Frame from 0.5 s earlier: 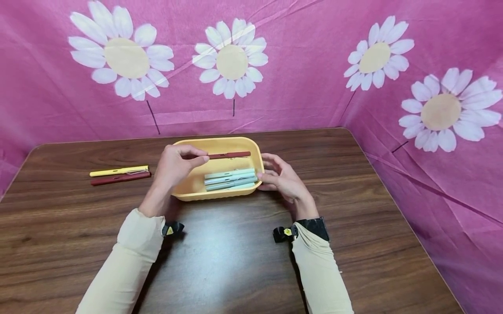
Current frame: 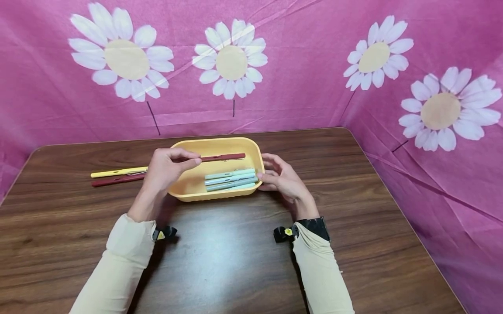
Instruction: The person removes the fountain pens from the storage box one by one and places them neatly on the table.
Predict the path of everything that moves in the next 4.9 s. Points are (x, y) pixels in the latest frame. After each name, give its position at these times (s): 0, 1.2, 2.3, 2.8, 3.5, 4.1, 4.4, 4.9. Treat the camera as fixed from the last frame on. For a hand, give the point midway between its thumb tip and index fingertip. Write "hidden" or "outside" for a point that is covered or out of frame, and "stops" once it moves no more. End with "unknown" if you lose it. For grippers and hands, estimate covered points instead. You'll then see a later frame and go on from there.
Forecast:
dark red fountain pen: (218, 158) (190, 158) (143, 160) (123, 170) (111, 186) (116, 194) (119, 194) (120, 190)
left hand: (203, 159) (174, 157) (121, 163) (99, 173) (84, 192) (91, 197) (91, 196) (102, 194)

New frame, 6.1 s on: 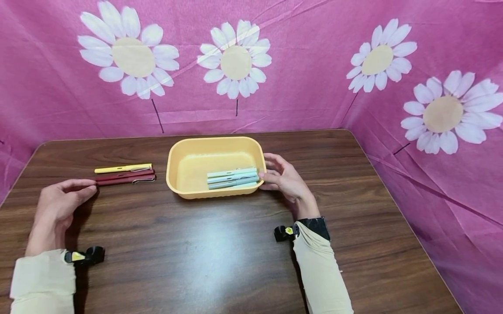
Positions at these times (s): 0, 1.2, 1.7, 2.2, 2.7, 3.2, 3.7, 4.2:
left hand: (100, 185) (117, 163) (136, 151) (156, 148) (186, 150) (207, 157) (216, 159) (221, 165)

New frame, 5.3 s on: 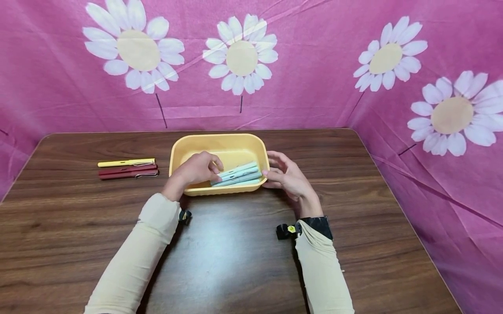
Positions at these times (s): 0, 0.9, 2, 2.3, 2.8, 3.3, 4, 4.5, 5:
pale mint-white fountain pen: (234, 170) (233, 166) (229, 152) (227, 150) (222, 149) (214, 150) (201, 150) (190, 151) (169, 157)
left hand: (226, 176) (225, 168) (215, 153) (212, 153) (207, 152) (200, 150) (186, 151) (174, 152) (154, 159)

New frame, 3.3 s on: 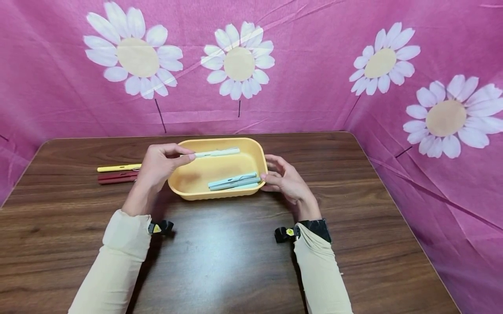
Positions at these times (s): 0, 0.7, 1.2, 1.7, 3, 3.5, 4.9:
pale mint-white fountain pen: (212, 154) (198, 154) (187, 155) (164, 162) (139, 172) (130, 177) (131, 185)
left hand: (198, 154) (184, 154) (172, 156) (152, 163) (119, 174) (107, 179) (111, 187)

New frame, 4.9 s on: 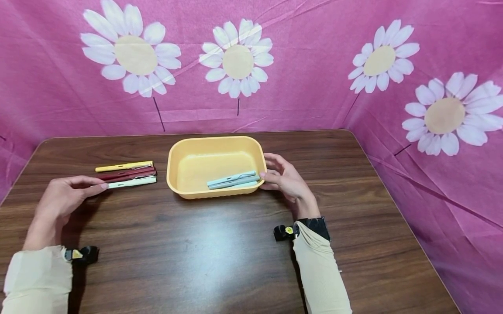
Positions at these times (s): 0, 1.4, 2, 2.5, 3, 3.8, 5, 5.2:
left hand: (109, 186) (108, 180) (122, 168) (140, 161) (158, 158) (189, 154) (222, 164) (224, 169)

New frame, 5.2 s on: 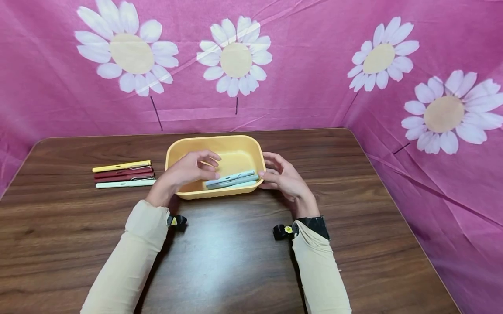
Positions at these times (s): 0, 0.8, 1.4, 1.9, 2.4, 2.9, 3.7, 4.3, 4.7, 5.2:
light blue fountain pen: (229, 177) (229, 177) (231, 174) (233, 171) (231, 164) (227, 157) (218, 151) (208, 152) (201, 152) (190, 156)
left hand: (223, 169) (222, 181) (222, 179) (221, 172) (218, 164) (212, 158) (202, 153) (190, 154) (182, 153) (170, 157)

